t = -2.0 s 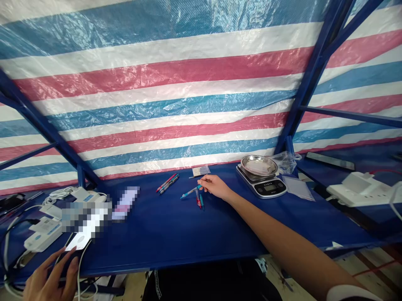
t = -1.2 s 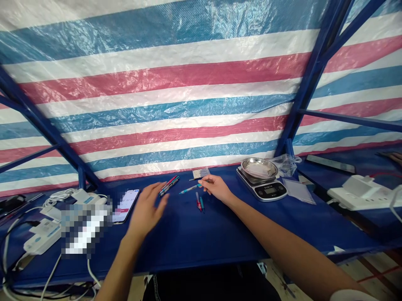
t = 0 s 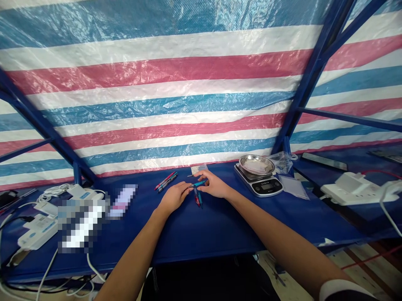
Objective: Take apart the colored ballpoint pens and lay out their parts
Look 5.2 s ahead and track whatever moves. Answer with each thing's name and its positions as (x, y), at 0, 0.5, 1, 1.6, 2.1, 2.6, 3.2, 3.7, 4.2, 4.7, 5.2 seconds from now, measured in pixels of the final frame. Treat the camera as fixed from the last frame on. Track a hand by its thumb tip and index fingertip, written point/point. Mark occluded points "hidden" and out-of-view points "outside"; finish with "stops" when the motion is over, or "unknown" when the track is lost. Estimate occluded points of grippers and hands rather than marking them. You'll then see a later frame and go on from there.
blue ballpoint pen with clear barrel: (194, 186) (193, 184) (178, 186) (180, 184) (191, 198) stops
grey ballpoint pen with clear barrel: (167, 182) (167, 182) (167, 182) (167, 182) (167, 182) (167, 182) (167, 182) (167, 182) (167, 182) (172, 177) (184, 182)
blue pen top half: hidden (202, 180) (212, 172) (214, 172) (214, 170) (210, 181) (203, 198) stops
left hand: (192, 189)/(195, 187) (192, 189)/(196, 183) (184, 183)/(185, 182) (184, 184)/(185, 181) (193, 188)/(194, 185) (197, 193)/(199, 189) (128, 195)/(109, 189) (133, 200)/(123, 191) (150, 192)/(146, 181) (173, 185)/(174, 183) (179, 186)/(181, 183)
right hand: (196, 186)/(196, 179) (198, 185)/(198, 180) (204, 173)/(206, 173) (213, 174)/(210, 172) (213, 173)/(211, 171) (203, 195)/(204, 192) (200, 193)/(202, 194) (200, 193)/(202, 194) (200, 192)/(201, 193) (200, 188)/(201, 189) (197, 182)/(197, 178)

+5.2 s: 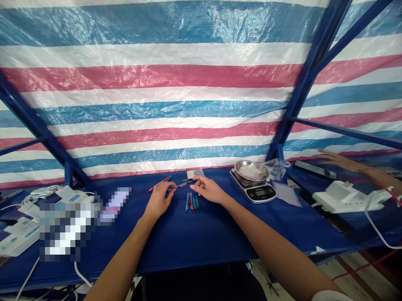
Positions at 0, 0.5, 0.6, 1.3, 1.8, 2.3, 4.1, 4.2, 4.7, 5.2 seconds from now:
grey ballpoint pen with clear barrel: (178, 186) (183, 189) (183, 190) (181, 191) (172, 190) (182, 196) (184, 202) stops
grey pen top half: hidden hidden hidden hidden (207, 178) (212, 178) (200, 202) stops
black smartphone with white cable: (70, 232) (70, 232) (70, 232) (70, 232) (70, 232) (70, 232) (68, 234) (68, 234) (67, 236) (78, 221)
left hand: (173, 190)/(176, 187) (180, 194)/(182, 190) (181, 194)/(182, 191) (180, 194)/(182, 192) (175, 189)/(176, 183) (184, 194)/(186, 191) (83, 244)/(71, 239) (80, 240)/(71, 235) (72, 241)/(52, 238) (85, 221)/(70, 210)
right hand: (192, 186)/(191, 182) (191, 183)/(192, 186) (191, 183)/(192, 186) (189, 191)/(188, 188) (202, 179)/(200, 178) (211, 179)/(211, 178) (197, 194)/(197, 194) stops

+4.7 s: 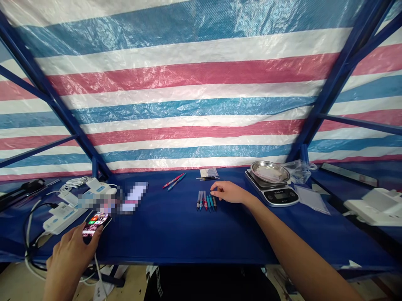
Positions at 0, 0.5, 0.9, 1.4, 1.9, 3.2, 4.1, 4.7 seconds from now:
blue ballpoint pen with clear barrel: (177, 181) (177, 181) (177, 181) (177, 181) (186, 183) (198, 189) (189, 187) (196, 196)
black smartphone with white cable: (97, 221) (106, 209) (109, 208) (98, 217) stops
left hand: (101, 226)/(85, 222) (110, 210)/(98, 199) (112, 210)/(102, 199) (136, 192)/(130, 184) (183, 185)/(186, 181) (196, 193)/(200, 189) (191, 189)/(193, 186) (199, 195)/(201, 190)
right hand: (212, 193)/(212, 193) (212, 193)/(211, 193) (212, 193)/(211, 193) (212, 193)/(211, 192) (211, 192)/(211, 193) (206, 187)/(205, 187) (219, 176)/(219, 175) (225, 179)/(223, 178)

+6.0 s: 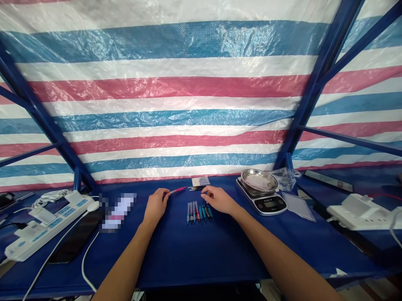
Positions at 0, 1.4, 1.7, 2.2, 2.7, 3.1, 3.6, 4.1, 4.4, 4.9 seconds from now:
red ballpoint pen with clear barrel: (174, 191) (189, 198) (184, 195) (182, 197) (185, 215) (186, 214) (188, 213) (185, 212) (185, 213) (181, 201)
red pen top half: hidden hidden (210, 187) (215, 185) (217, 205) (212, 208) (211, 209) (213, 213) stops
left hand: (169, 193)/(170, 193) (187, 200)/(190, 198) (184, 197)/(185, 196) (184, 201)/(186, 194) (189, 204)/(189, 202) (199, 229)/(197, 198) (200, 225)/(200, 202) (194, 212)/(195, 197) (185, 205)/(185, 199) (183, 202)/(184, 198)
right hand: (203, 195)/(202, 195) (197, 197)/(197, 195) (204, 190)/(205, 189) (213, 184)/(211, 185) (211, 202)/(212, 200) (211, 224)/(203, 203) (204, 228)/(198, 207) (201, 210)/(201, 200) (210, 190)/(208, 190) (206, 193)/(204, 195)

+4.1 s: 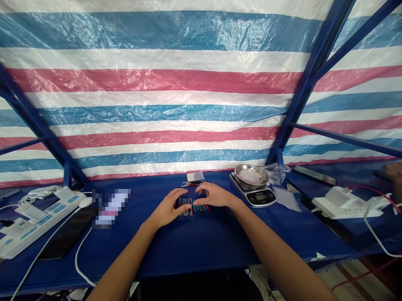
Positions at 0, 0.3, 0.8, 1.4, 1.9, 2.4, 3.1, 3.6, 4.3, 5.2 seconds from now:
red ballpoint pen with clear barrel: (180, 206) (179, 207) (176, 196) (176, 193) (177, 193) (178, 194) (171, 184) (172, 183) (181, 190) (186, 192)
red pen top half: (207, 207) (207, 207) (207, 207) (207, 207) (207, 207) (207, 207) (207, 207) (213, 199) (199, 180) (196, 186)
red ink refill: (192, 186) (192, 186) (189, 188) (189, 191) (189, 191) (188, 192) (174, 178) (175, 178) (186, 186) hidden
left hand: (189, 206)/(189, 192) (179, 199)/(180, 194) (177, 197)/(179, 192) (175, 194)/(178, 189) (175, 194)/(178, 190) (177, 195)/(181, 190) (171, 187)/(171, 178) (173, 188)/(172, 185) (179, 192)/(182, 192) (183, 195)/(186, 194)
right hand: (195, 204)/(195, 194) (204, 185)/(202, 185) (200, 188)/(199, 190) (201, 189)/(199, 190) (200, 189)/(199, 191) (200, 190)/(199, 192) (205, 197)/(208, 195) (210, 200)/(209, 196) (195, 182)/(195, 185) (192, 189)/(189, 189)

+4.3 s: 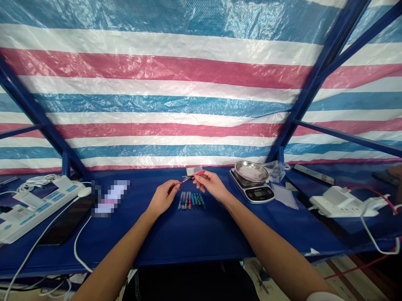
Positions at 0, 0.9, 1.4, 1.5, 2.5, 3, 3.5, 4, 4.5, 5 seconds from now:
red ballpoint pen with clear barrel: (180, 183) (185, 186) (185, 186) (184, 187) (184, 190) (184, 191) (183, 188) (172, 180) (153, 186) (152, 186)
red pen top half: (199, 174) (196, 180) (192, 184) (190, 184) (189, 189) (188, 189) (188, 186) (177, 177) (161, 179) (159, 180)
left hand: (179, 185)/(181, 185) (182, 188)/(185, 188) (183, 190)/(186, 188) (183, 190)/(186, 188) (184, 193)/(188, 191) (184, 194)/(188, 192) (182, 191)/(186, 187) (172, 183)/(172, 182) (171, 186)/(171, 184) (183, 197)/(186, 192)
right hand: (195, 176)/(195, 179) (192, 183)/(189, 182) (189, 187)/(188, 183) (191, 185)/(190, 184) (189, 191)/(189, 189) (189, 191)/(190, 192) (190, 185)/(193, 190) (195, 180)/(195, 182) (201, 180)/(196, 181) (200, 181)/(197, 181)

